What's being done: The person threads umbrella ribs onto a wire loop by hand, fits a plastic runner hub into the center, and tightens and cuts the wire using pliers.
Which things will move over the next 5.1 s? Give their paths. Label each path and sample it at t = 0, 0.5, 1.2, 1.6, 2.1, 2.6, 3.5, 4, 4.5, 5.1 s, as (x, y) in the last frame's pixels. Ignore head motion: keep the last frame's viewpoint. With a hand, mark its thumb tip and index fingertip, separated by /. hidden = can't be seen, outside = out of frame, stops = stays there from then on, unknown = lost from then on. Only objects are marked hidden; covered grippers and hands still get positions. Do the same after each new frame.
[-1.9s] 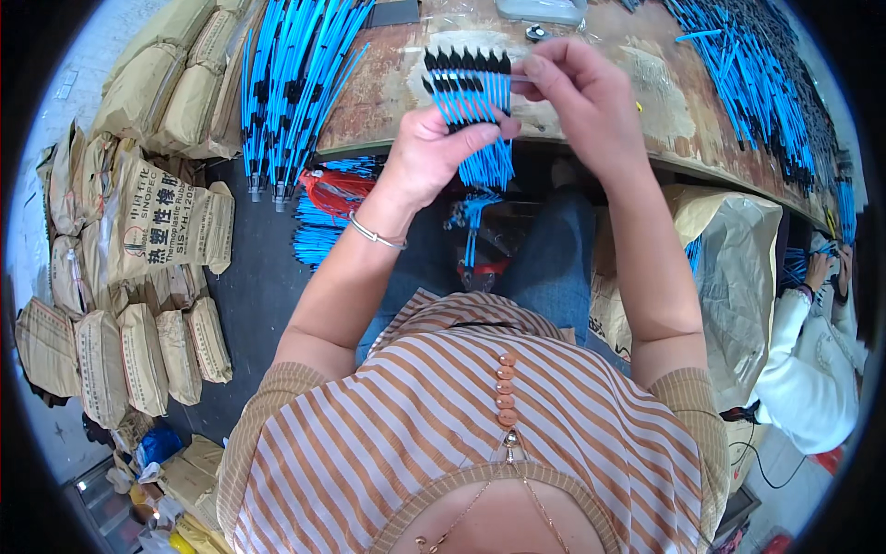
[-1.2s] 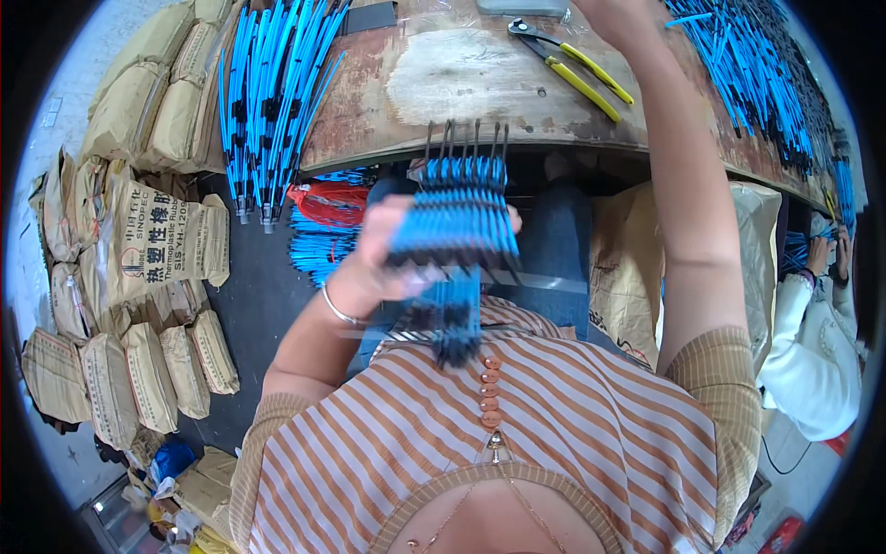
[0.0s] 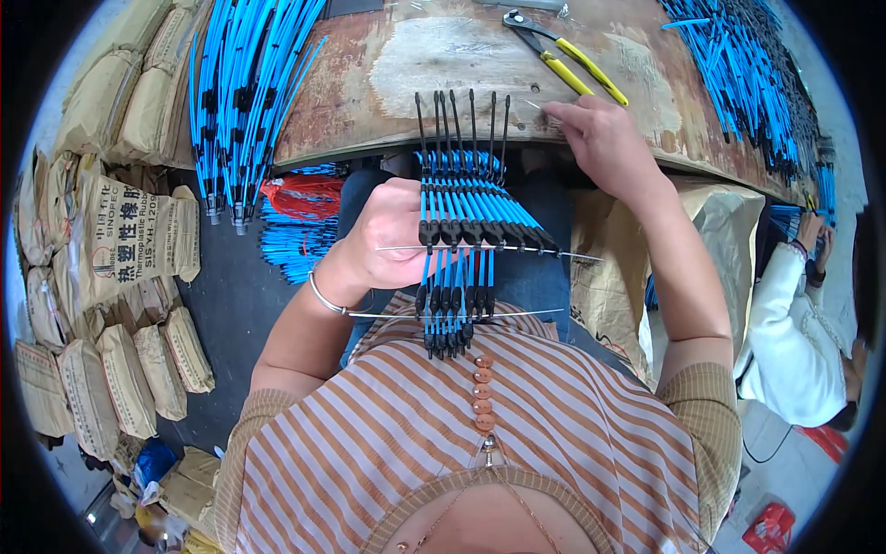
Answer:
bundle of blue and black umbrella ribs: (465, 216) (465, 214) (465, 211) (454, 204) (444, 195) (438, 191) (423, 173) (430, 180) (438, 183) (443, 183)
thin metal wire: (536, 105) (528, 105) (541, 107) (514, 91) (495, 81) (484, 76) (454, 62) hidden hidden hidden
left hand: (463, 251)/(468, 232) (460, 253)/(468, 231) (464, 250)/(475, 227) (461, 248)/(476, 225) (460, 239)/(477, 218) (456, 229)/(477, 208) (428, 212)/(460, 190) (424, 214)/(457, 192) (449, 218)/(471, 199) (454, 219)/(473, 199)
right hand: (569, 122)/(551, 107) (552, 114)/(535, 100) (565, 117)/(549, 103) (546, 100)/(525, 87) (528, 91)/(505, 79) (516, 82)/(494, 71) (482, 66)/(467, 57) (478, 74)/(439, 65) (505, 81)/(459, 72) (523, 78)/(492, 72)

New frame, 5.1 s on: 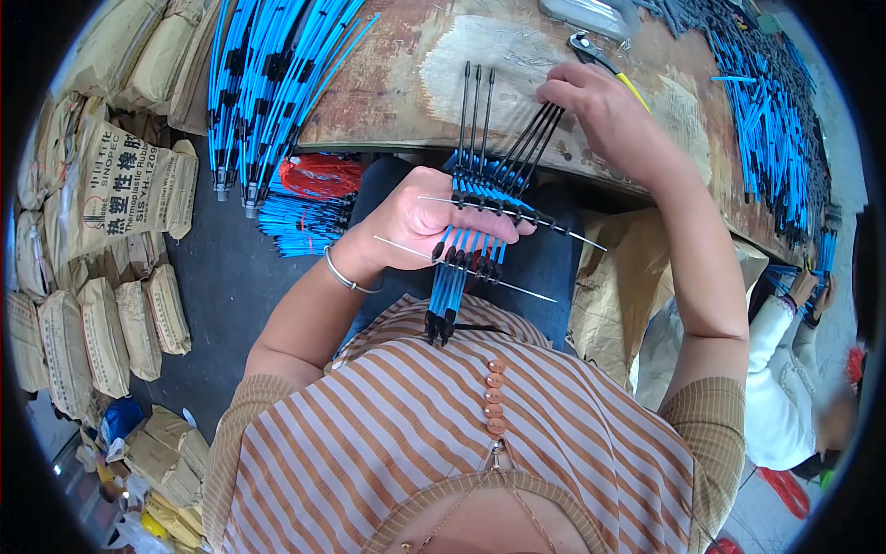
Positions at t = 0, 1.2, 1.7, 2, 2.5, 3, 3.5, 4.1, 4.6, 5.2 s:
bundle of blue and black umbrella ribs: (482, 201) (483, 191) (483, 187) (485, 186) (482, 186) (483, 340) (489, 241) (504, 237) (500, 251) (502, 252)
left hand: (492, 245)/(515, 229) (490, 236)/(512, 215) (484, 236)/(513, 216) (491, 235)/(515, 218) (496, 229)/(514, 217) (478, 364)/(502, 351) (504, 267)/(517, 256) (509, 252)/(523, 227) (464, 298)/(461, 243) (504, 230)/(510, 211)
right hand: (579, 106)/(550, 93) (580, 106)/(555, 97) (573, 102)/(552, 95) (568, 96)/(543, 88) (539, 80)/(506, 71) (519, 233)/(490, 223) (503, 269)/(480, 236) (477, 252)/(525, 196) (469, 260)/(517, 219) (473, 242)/(499, 217)

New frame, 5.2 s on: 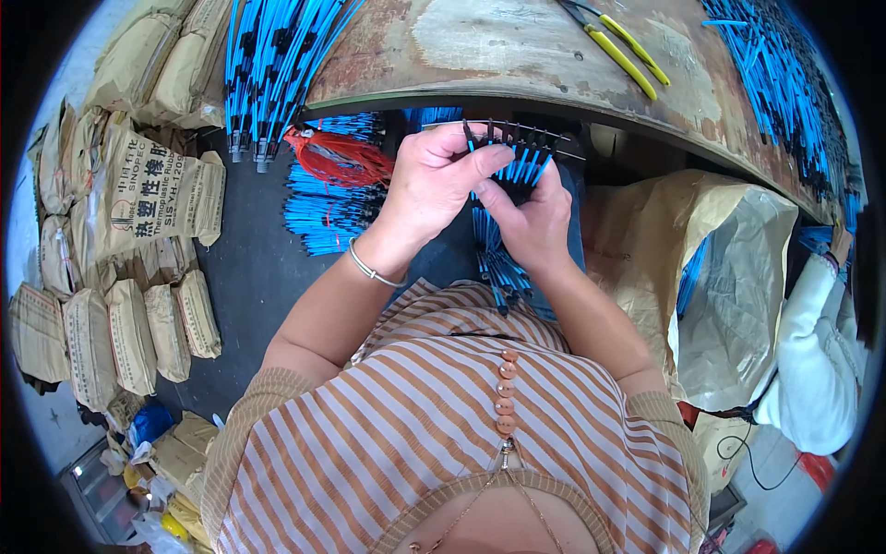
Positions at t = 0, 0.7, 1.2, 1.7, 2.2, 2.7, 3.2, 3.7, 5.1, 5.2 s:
bundle of blue and black umbrella ribs: (509, 187) (499, 195) (508, 177) (511, 175) (507, 173) stops
gray plastic runner hub: hidden hidden hidden outside (452, 85) (461, 87) (469, 89) (463, 92) (472, 101) (473, 95)
left hand: (505, 156)/(510, 139) (454, 144)/(454, 133) outside outside (437, 86)/(457, 51) (449, 83)/(462, 51) (449, 88)/(464, 60) (439, 87)/(455, 63) (469, 130)/(468, 84) (473, 128)/(470, 82)
right hand: (480, 183)/(504, 156) (476, 187)/(505, 162) (484, 167)/(506, 151) (489, 169)/(509, 147) (486, 169)/(509, 146) (489, 165)/(510, 142) (485, 164)/(508, 143) (480, 161)/(503, 141) stops

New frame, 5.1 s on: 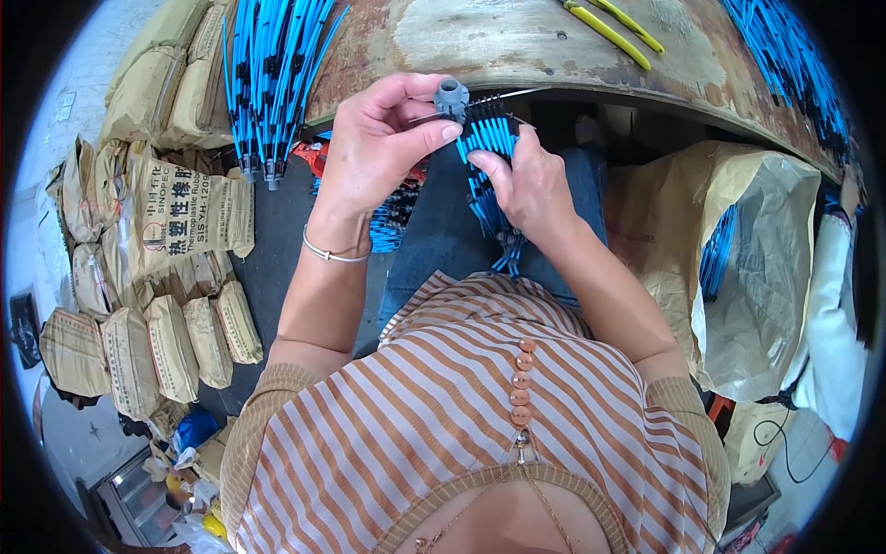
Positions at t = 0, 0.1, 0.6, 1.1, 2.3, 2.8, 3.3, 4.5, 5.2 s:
bundle of blue and black umbrella ribs: (490, 166) (496, 163) (468, 171) (467, 186) (470, 183) (468, 195) (450, 192) (444, 200) (431, 204)
gray plastic runner hub: (451, 100) (453, 94) (428, 109) (414, 132) (425, 111) (406, 124) (393, 132) (383, 147) (373, 160)
left hand: (453, 129)/(446, 84) (457, 127)/(448, 81) (426, 131)/(426, 87) (408, 154)/(414, 108) (442, 130)/(434, 105) (421, 145)/(420, 129) (422, 148)/(413, 125) (434, 163)/(414, 130) (419, 151)/(412, 146)
right hand: (471, 156)/(504, 137) (474, 151)/(504, 133) (459, 145)/(487, 142) (445, 149)/(464, 156) (458, 151)/(478, 156) (441, 159)/(464, 153) (443, 172)/(460, 157) (459, 189)/(454, 172) (440, 200)/(439, 188)

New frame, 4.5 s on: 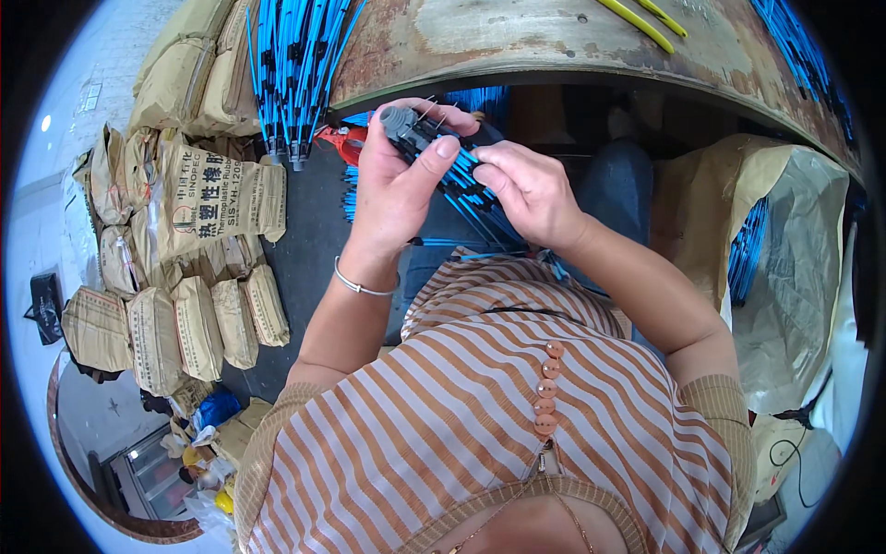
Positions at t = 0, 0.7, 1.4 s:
left hand: (452, 141)/(432, 110) (437, 130)/(431, 126) (460, 135)/(459, 137)
right hand: (479, 170)/(475, 153) (461, 181)/(460, 169) (494, 180)/(491, 160)

